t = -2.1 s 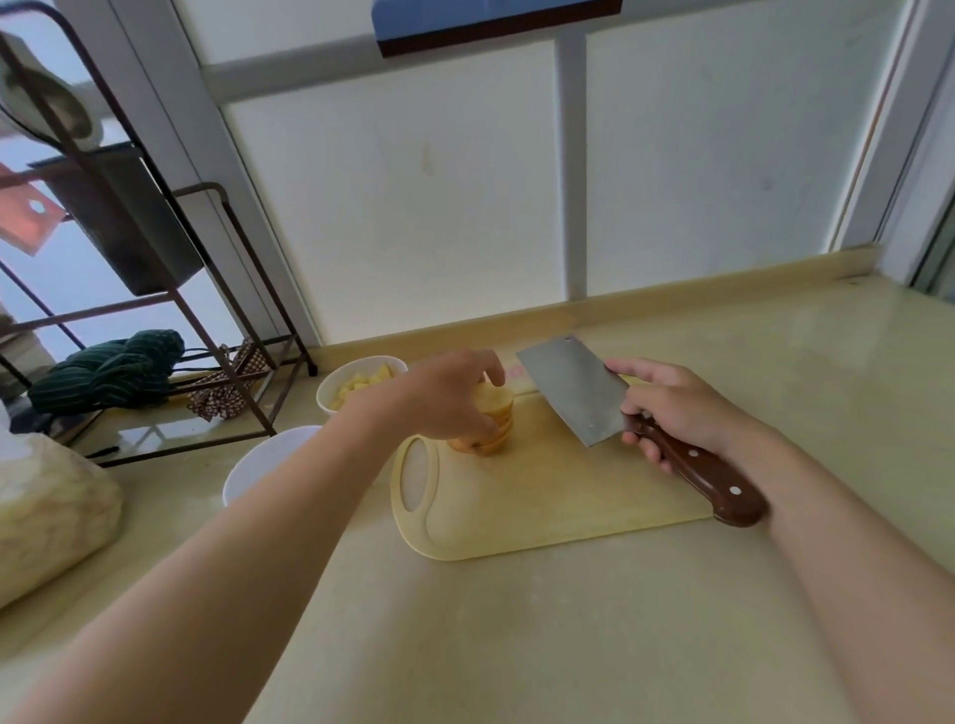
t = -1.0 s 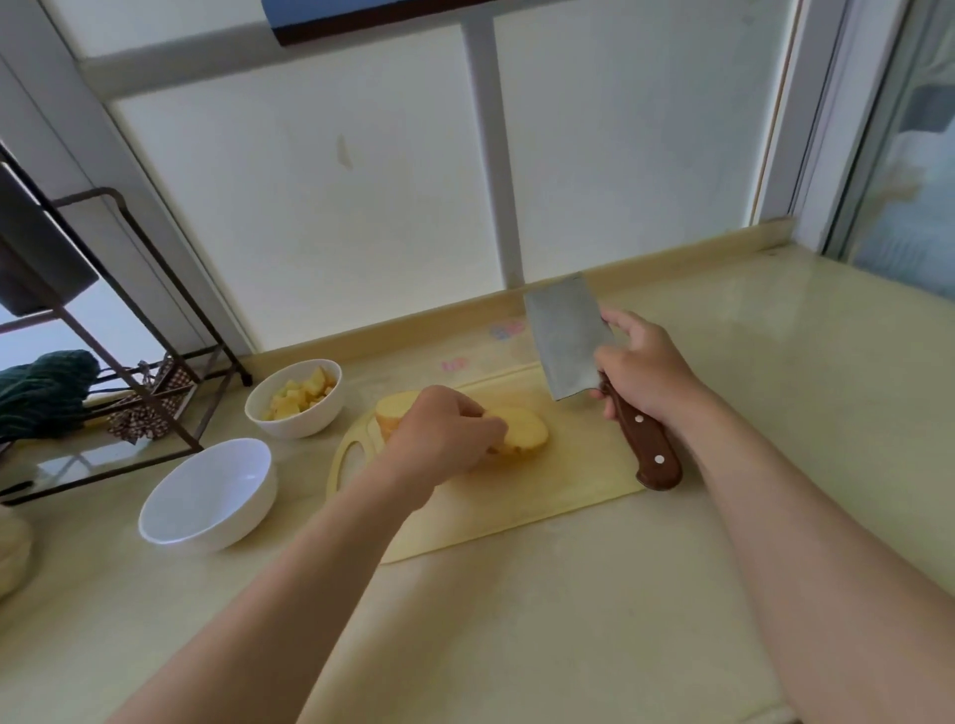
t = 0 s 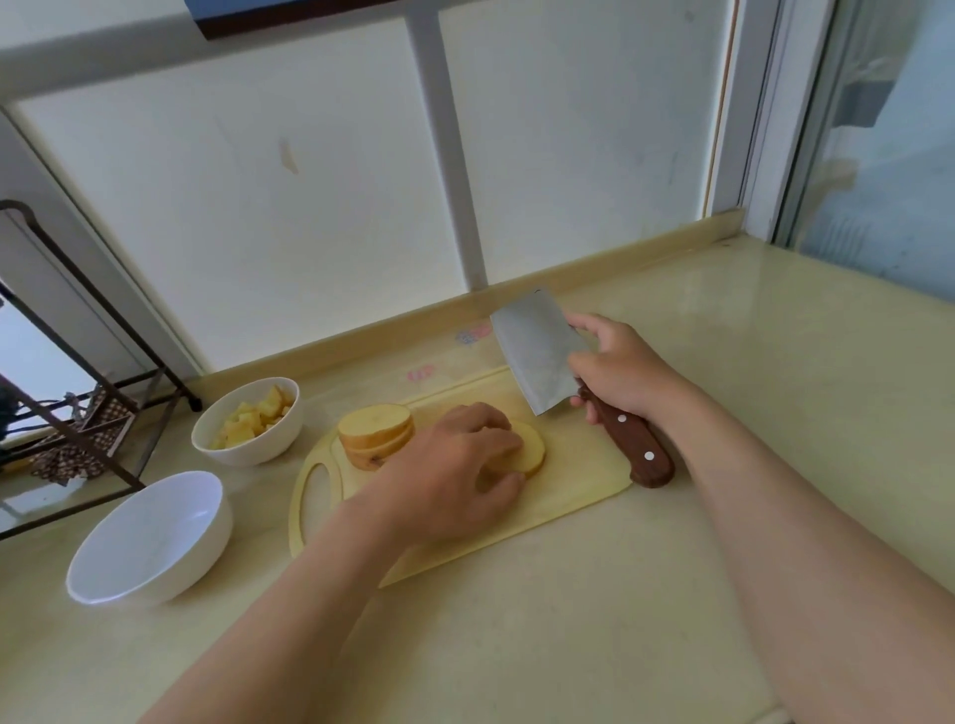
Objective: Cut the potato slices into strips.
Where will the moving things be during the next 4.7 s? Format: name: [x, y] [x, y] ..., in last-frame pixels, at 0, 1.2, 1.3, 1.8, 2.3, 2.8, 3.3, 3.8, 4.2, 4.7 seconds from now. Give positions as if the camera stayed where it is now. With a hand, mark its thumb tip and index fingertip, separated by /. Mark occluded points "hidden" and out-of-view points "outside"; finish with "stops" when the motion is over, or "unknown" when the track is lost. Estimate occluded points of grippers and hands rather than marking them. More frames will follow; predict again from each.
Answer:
cleaver with brown wooden handle: [561, 369] [559, 416] [558, 417] [574, 455] [532, 414] [563, 457] [525, 419] [545, 433] [554, 464] [512, 418]
left hand: [523, 473]/[521, 443] [529, 468]/[524, 451] [525, 468]/[525, 456] [515, 467]/[524, 455] [500, 471]/[506, 467] [500, 467]/[505, 470] [497, 465]/[498, 472] [498, 464]/[501, 468] [497, 463]/[498, 470] [481, 451]/[486, 449]
right hand: [582, 362]/[553, 320] [582, 425]/[509, 339] [587, 429]/[507, 340] [596, 460]/[520, 354] [549, 429]/[493, 327] [591, 466]/[511, 358] [546, 432]/[484, 343] [569, 449]/[511, 330] [574, 473]/[497, 368] [527, 423]/[468, 339]

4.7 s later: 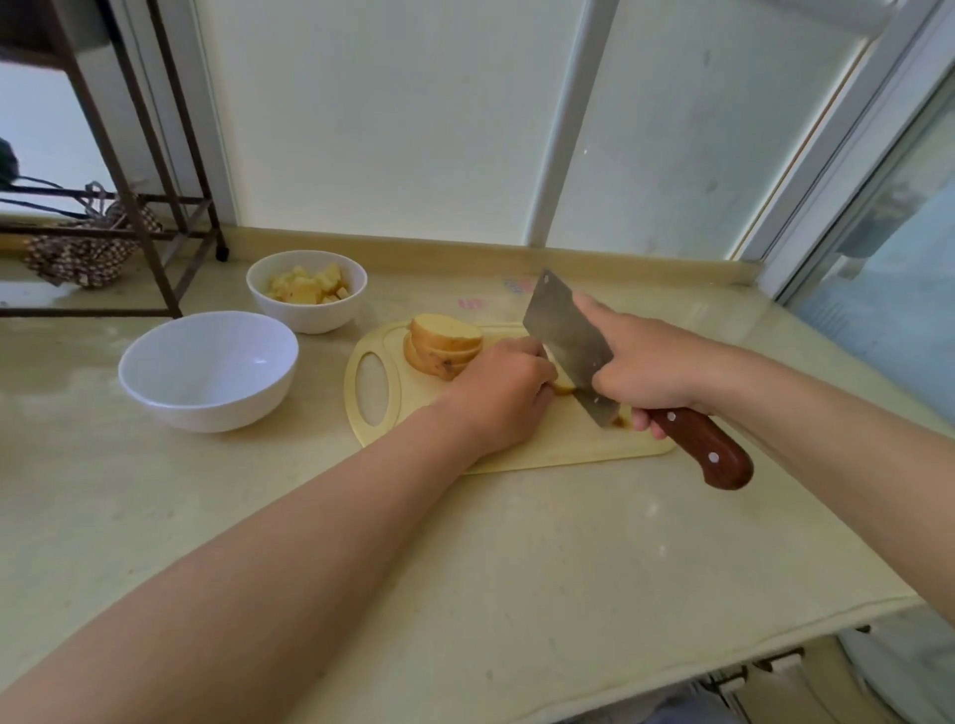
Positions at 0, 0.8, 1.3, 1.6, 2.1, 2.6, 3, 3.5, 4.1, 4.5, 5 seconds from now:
cleaver with brown wooden handle: [589, 364] [630, 388] [605, 389] [587, 353] [627, 396] [623, 406] [577, 356] [642, 384] [628, 385] [651, 377] [687, 382]
thick potato slice: [564, 382] [564, 382] [564, 382] [564, 382] [564, 382] [564, 382] [564, 382] [564, 382] [584, 346] [567, 340] [569, 341]
left hand: [546, 386]/[545, 387] [562, 394]/[562, 393] [554, 389]/[552, 396] [552, 390]/[552, 394] [553, 389]/[553, 394] [552, 388]/[551, 395] [548, 387]/[549, 397] [545, 386]/[545, 391] [552, 315]/[583, 321] [551, 321]/[574, 326] [571, 350]/[554, 315]
right hand: [609, 371]/[568, 281] [650, 403]/[621, 290] [624, 404]/[587, 298] [609, 370]/[575, 275] [643, 415]/[626, 295] [641, 425]/[606, 308] [598, 381]/[568, 280] [653, 403]/[643, 311] [638, 399]/[610, 329] [652, 392]/[640, 328] [692, 403]/[686, 319]

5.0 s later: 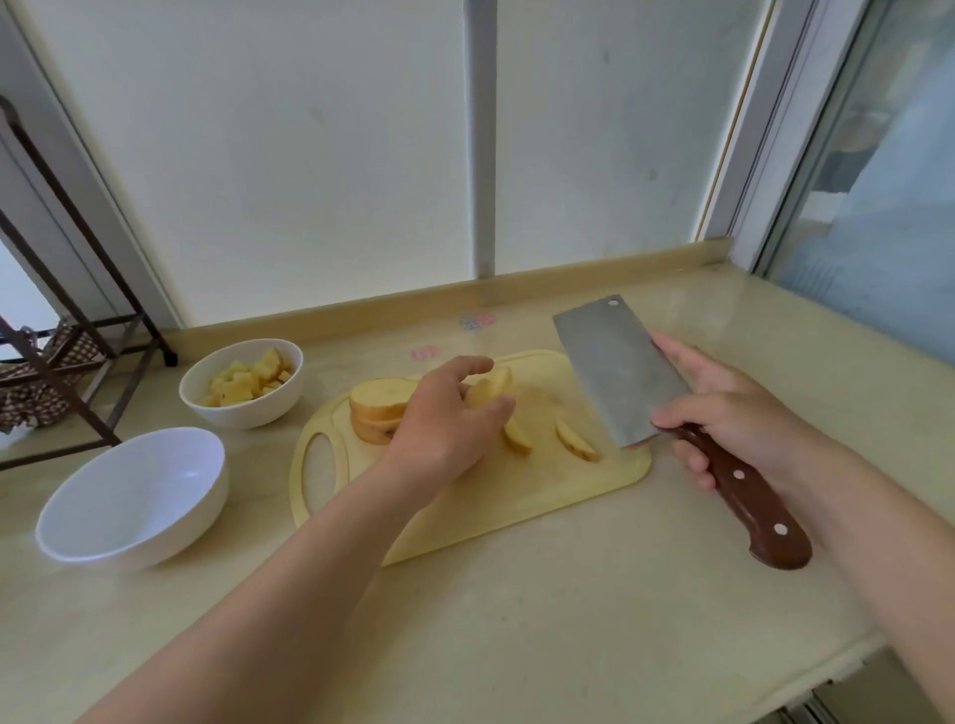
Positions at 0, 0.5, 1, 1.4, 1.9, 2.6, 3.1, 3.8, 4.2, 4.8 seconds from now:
cleaver with brown wooden handle: [645, 400] [610, 421] [605, 407] [611, 381] [626, 391] [631, 407] [631, 409] [631, 409] [603, 408] [629, 442]
thick potato slice: [492, 396] [507, 412] [528, 418] [532, 417] [531, 421] [539, 426] [544, 421] [537, 433] stops
left hand: [512, 393]/[493, 357] [541, 415]/[485, 359] [565, 445]/[519, 358] [532, 444]/[535, 358] [543, 438]/[516, 405] [535, 450]/[548, 402] [542, 439]/[526, 434] [552, 446]/[527, 406] [566, 453]/[542, 391] [552, 449]/[530, 438]
right hand: [653, 423]/[631, 332] [633, 428]/[598, 330] [621, 409]/[603, 326] [623, 399]/[604, 315] [639, 407]/[609, 323] [651, 417]/[615, 325] [649, 421]/[611, 339] [652, 418]/[608, 329] [623, 413]/[554, 328] [650, 449]/[568, 350]

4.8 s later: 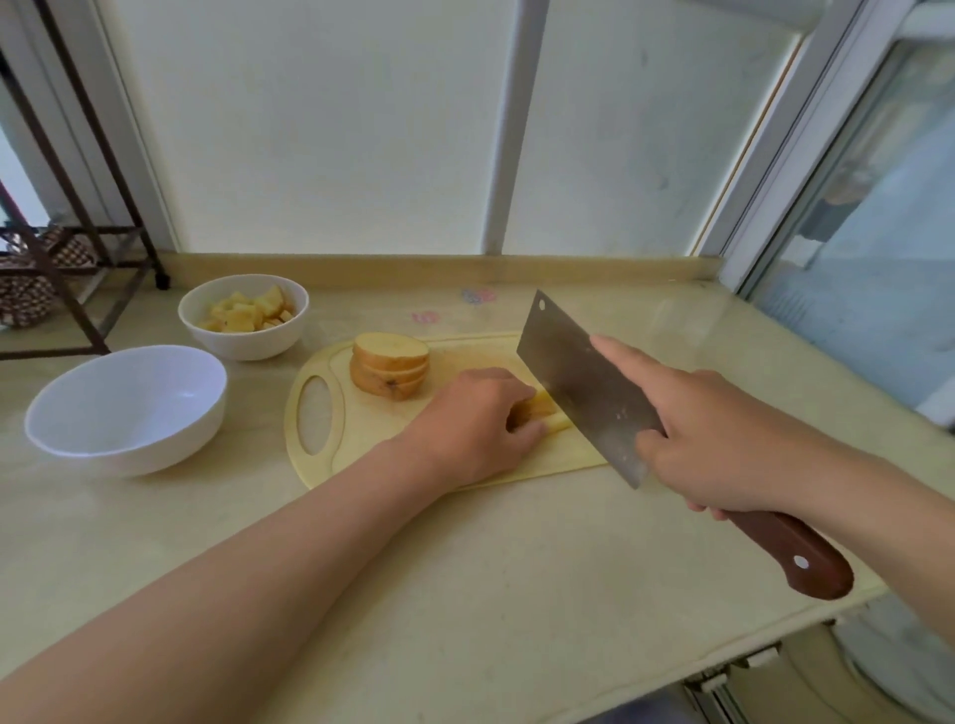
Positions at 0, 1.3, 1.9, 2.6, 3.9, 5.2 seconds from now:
cleaver with brown wooden handle: [624, 418] [592, 416] [581, 365] [566, 412] [569, 365] [601, 434]
left hand: [546, 419]/[525, 408] [531, 424]/[517, 412] [530, 430]/[517, 401] [520, 424]/[516, 414] [483, 322]/[522, 335] [568, 393]/[530, 335]
right hand: [642, 427]/[580, 326] [611, 432]/[557, 330] [596, 388]/[573, 275] [583, 428]/[533, 321] [577, 381]/[556, 329] [606, 444]/[573, 362]

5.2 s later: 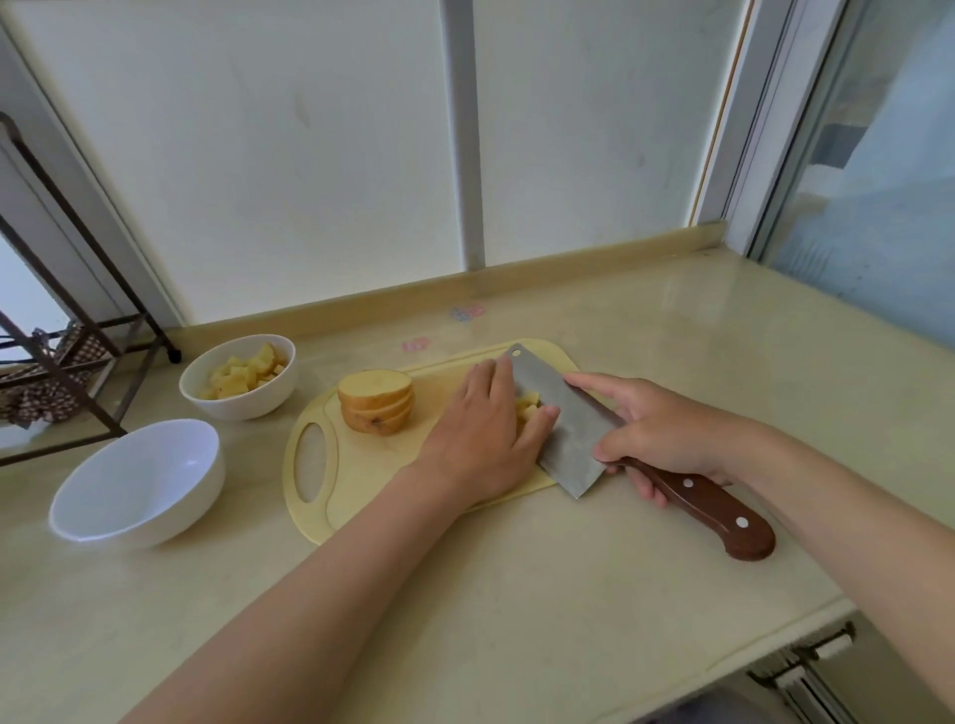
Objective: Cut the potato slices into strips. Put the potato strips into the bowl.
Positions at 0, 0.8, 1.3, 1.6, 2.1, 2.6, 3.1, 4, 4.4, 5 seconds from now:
cleaver with brown wooden handle: [594, 437] [605, 397] [425, 344] [304, 343] [354, 339] [422, 324] [570, 387] [558, 422] stops
thick potato slice: [527, 411] [574, 336] [387, 278] [236, 286] [243, 367] stops
left hand: [550, 402]/[508, 348] [584, 335]/[584, 336] [406, 280]/[419, 287] [285, 290]/[298, 297] [250, 330]/[260, 348] [211, 323]/[222, 304] [466, 399]/[468, 377] [243, 320]/[259, 320] [218, 334]/[242, 326] [412, 393]/[396, 352]
right hand: [599, 448]/[556, 368] [613, 400]/[593, 331] [437, 342]/[414, 296] [309, 341]/[309, 312] [362, 338]/[348, 299] [441, 328]/[397, 310] [586, 395]/[564, 336] [572, 436]/[543, 360] [569, 437]/[539, 361] [573, 436]/[546, 356]

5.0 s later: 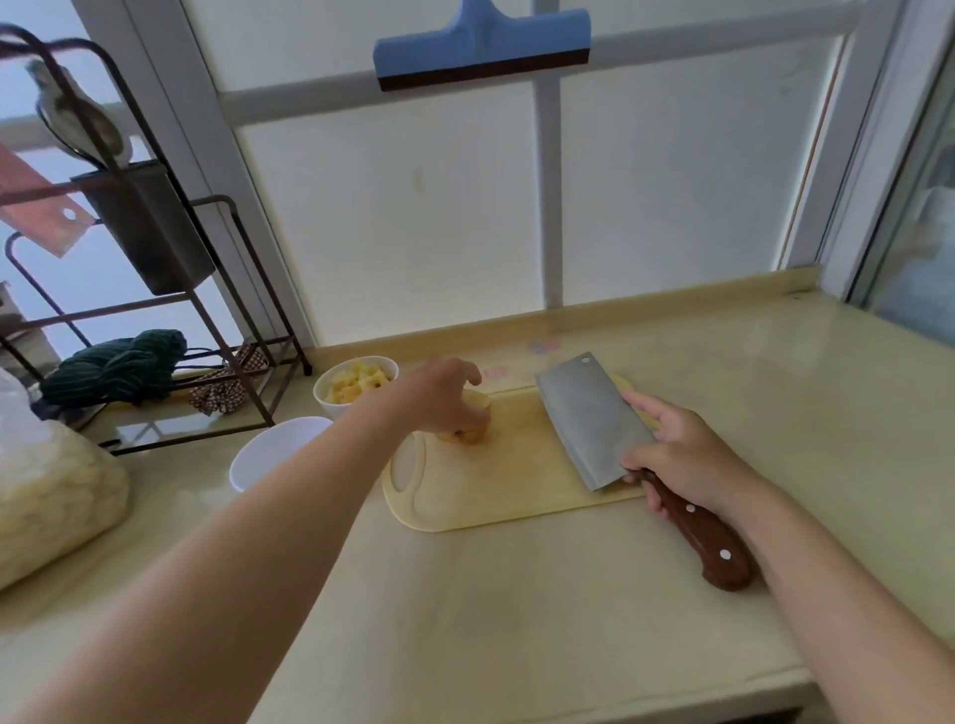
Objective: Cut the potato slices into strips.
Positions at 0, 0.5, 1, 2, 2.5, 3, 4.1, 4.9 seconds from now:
cleaver with brown wooden handle: [616, 446] [616, 446] [618, 444] [642, 422] [651, 422] [620, 426] [643, 452] [613, 417]
thick potato slice: [473, 402] [479, 402] [474, 356] [533, 446] [573, 452] [582, 448] stops
left hand: [488, 411]/[478, 377] [495, 423]/[471, 388] [496, 365]/[476, 351] [536, 466]/[525, 420] [585, 463]/[560, 431] [585, 466]/[585, 448] [573, 458]/[576, 450] [559, 455]/[566, 456]
right hand: [630, 461]/[607, 387] [631, 462]/[608, 389] [631, 460]/[609, 387] [653, 438]/[650, 375] [682, 425]/[649, 401] [643, 434]/[606, 399] [656, 450]/[586, 369] [635, 435]/[582, 342]

